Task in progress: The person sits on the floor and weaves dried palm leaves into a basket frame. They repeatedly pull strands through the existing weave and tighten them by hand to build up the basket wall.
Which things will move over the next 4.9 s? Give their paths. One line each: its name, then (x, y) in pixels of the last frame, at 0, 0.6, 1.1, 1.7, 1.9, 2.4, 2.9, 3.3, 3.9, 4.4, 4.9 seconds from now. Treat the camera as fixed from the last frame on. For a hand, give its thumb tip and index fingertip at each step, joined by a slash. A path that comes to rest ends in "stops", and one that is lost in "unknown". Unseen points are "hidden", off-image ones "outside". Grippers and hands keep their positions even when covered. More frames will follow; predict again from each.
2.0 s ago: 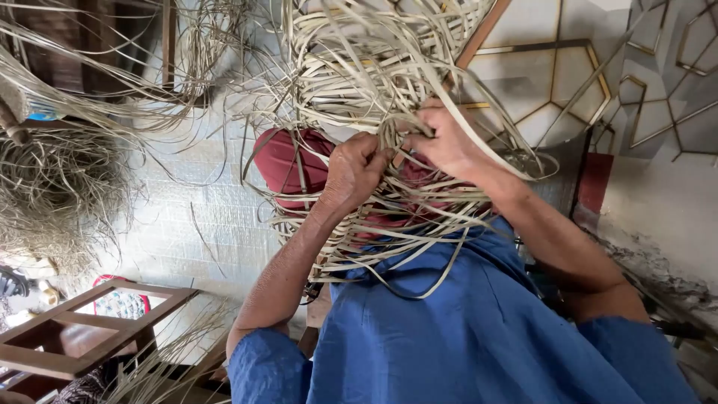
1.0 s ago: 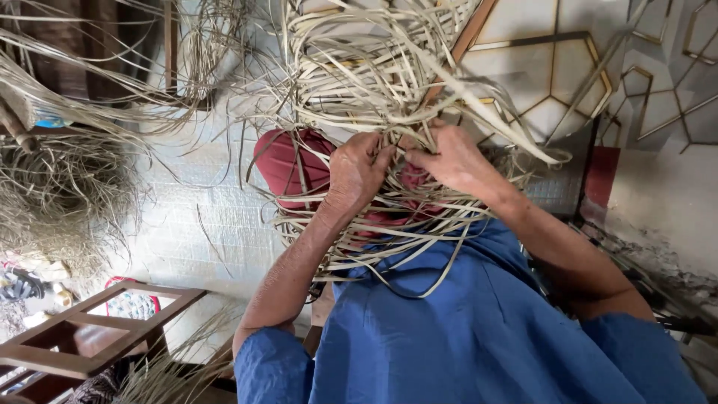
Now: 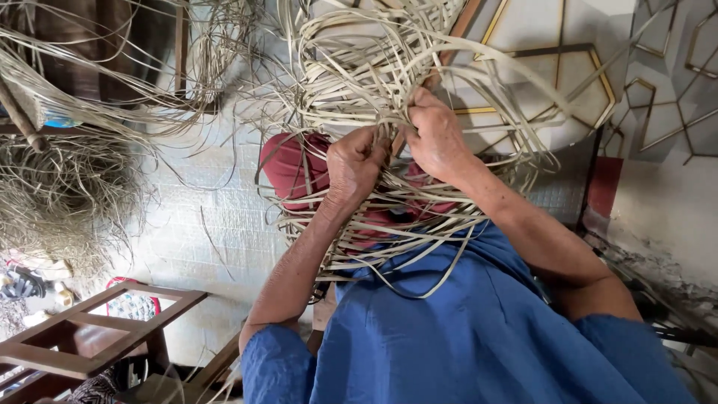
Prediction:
left hand: (383, 142)/(385, 138) (380, 140)/(373, 154) (385, 135)/(371, 149) (391, 136)/(373, 149) (385, 132)/(375, 148) (394, 132)/(376, 137) outside/(294, 14) (263, 73)/(267, 86) (384, 147)/(364, 168) (386, 139)/(378, 138) (368, 136)/(346, 148)
right hand: (397, 129)/(408, 130) (389, 130)/(396, 121) (396, 150)/(399, 137) (529, 141)/(505, 112) unknown

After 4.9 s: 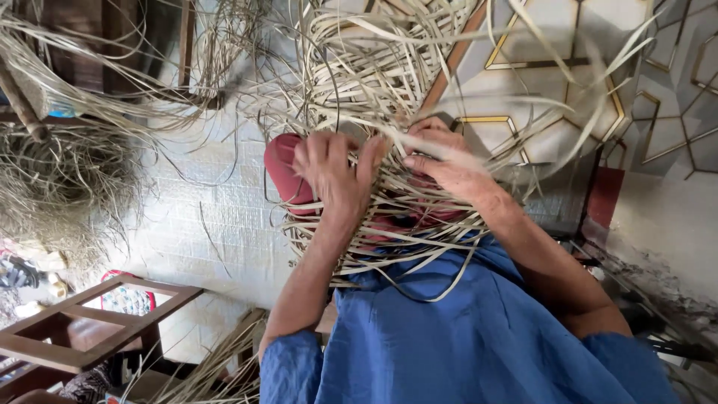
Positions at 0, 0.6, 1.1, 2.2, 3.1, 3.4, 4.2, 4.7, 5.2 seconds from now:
left hand: (377, 141)/(354, 152) (417, 154)/(390, 160) (100, 287)/(93, 267) (100, 236)/(46, 263) (383, 160)/(378, 170) (378, 159)/(371, 166) (386, 149)/(380, 159) (387, 152)/(382, 159) (384, 158)/(382, 165)
right hand: (401, 162)/(403, 153) (398, 162)/(401, 154) (398, 157)/(402, 159) (380, 199)/(372, 144) (404, 132)/(400, 120) (394, 123)/(407, 101) (398, 173)/(403, 172) (394, 164)/(400, 164) (413, 114)/(391, 111)

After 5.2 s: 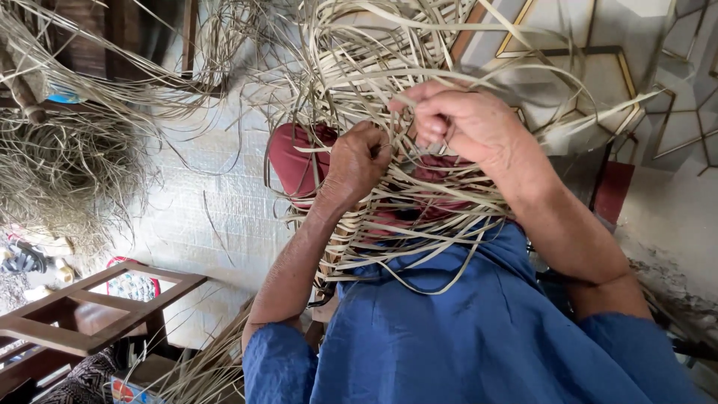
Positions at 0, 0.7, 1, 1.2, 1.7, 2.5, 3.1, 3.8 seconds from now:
left hand: (388, 149)/(386, 156) (387, 144)/(381, 155) (394, 144)/(379, 155) (392, 143)/(384, 155) (390, 141)/(388, 148) (392, 143)/(381, 152) (400, 136)/(392, 142) (400, 138)/(390, 143)
right hand: (418, 104)/(395, 101) (411, 140)/(408, 139) (402, 166)/(406, 167) (420, 160)/(414, 166) (413, 137)/(407, 128) (392, 118)/(398, 112) (414, 126)/(421, 124) (425, 110)/(409, 102)

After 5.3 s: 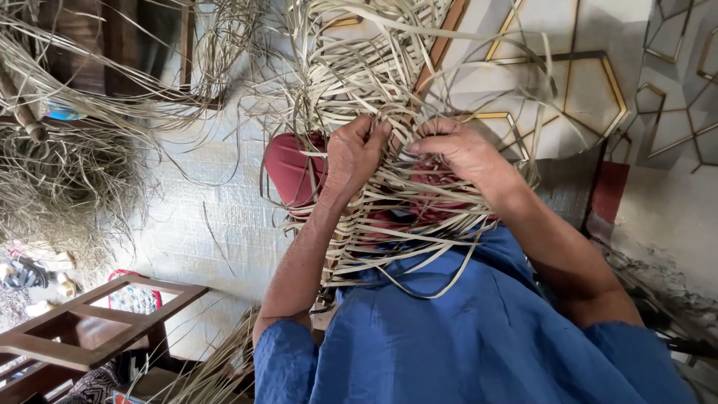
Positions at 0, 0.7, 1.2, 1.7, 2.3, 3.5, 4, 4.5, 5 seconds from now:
left hand: (386, 126)/(373, 147) (396, 135)/(377, 145) (397, 136)/(389, 111) (402, 135)/(391, 128) (364, 74)/(368, 83) (387, 157)/(394, 137) (383, 148)/(388, 136) (396, 167)/(387, 158) (230, 123)/(180, 120)
right hand: (404, 147)/(414, 137) (402, 161)/(408, 145) (712, 105)/(664, 100) (693, 263)/(658, 199) (418, 172)/(410, 158) (401, 133)/(401, 129) (403, 154)/(404, 142) (396, 150)/(399, 144) (410, 136)/(391, 112)

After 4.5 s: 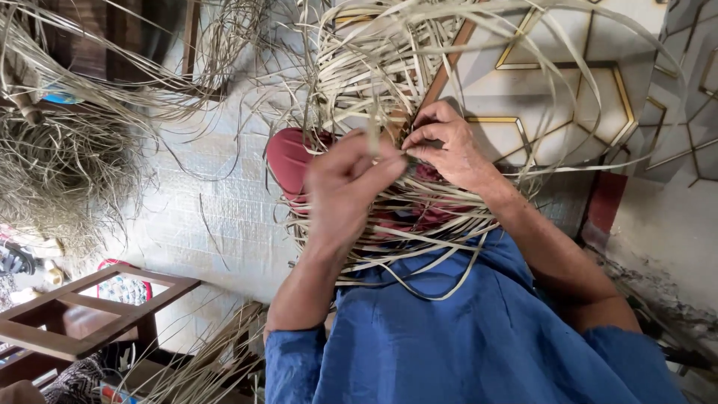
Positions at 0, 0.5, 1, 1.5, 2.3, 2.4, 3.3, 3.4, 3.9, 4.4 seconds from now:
left hand: (408, 168)/(400, 158) (239, 115)/(188, 109) (391, 137)/(381, 142) (389, 143)/(377, 154) (377, 148)/(386, 146) (376, 146)/(387, 150) (385, 143)/(382, 150) stops
right hand: (404, 151)/(407, 145) (420, 138)/(402, 113) (417, 119)/(409, 103) (419, 118)/(412, 107) (406, 161)/(407, 168) (397, 177)/(405, 180) (398, 158)/(398, 160) (401, 159)/(404, 155) (410, 103)/(399, 97) (390, 111)/(391, 108)

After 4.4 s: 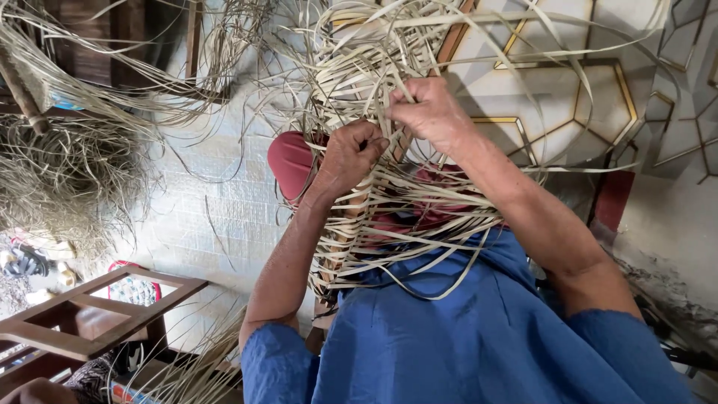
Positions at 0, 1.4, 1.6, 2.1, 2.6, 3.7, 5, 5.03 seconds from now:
left hand: (386, 145)/(378, 153) (389, 142)/(375, 148) (388, 143)/(379, 150) (387, 140)/(383, 146) (390, 129)/(389, 145) (386, 133)/(390, 128) (393, 120)/(387, 137) (394, 121)/(387, 136)
right hand: (386, 111)/(387, 108) (408, 154)/(409, 150) (409, 130)/(400, 123) (390, 127)/(400, 117) (412, 185)/(415, 176) (406, 124)/(409, 118) (419, 134)/(418, 123) (415, 139)/(415, 127)

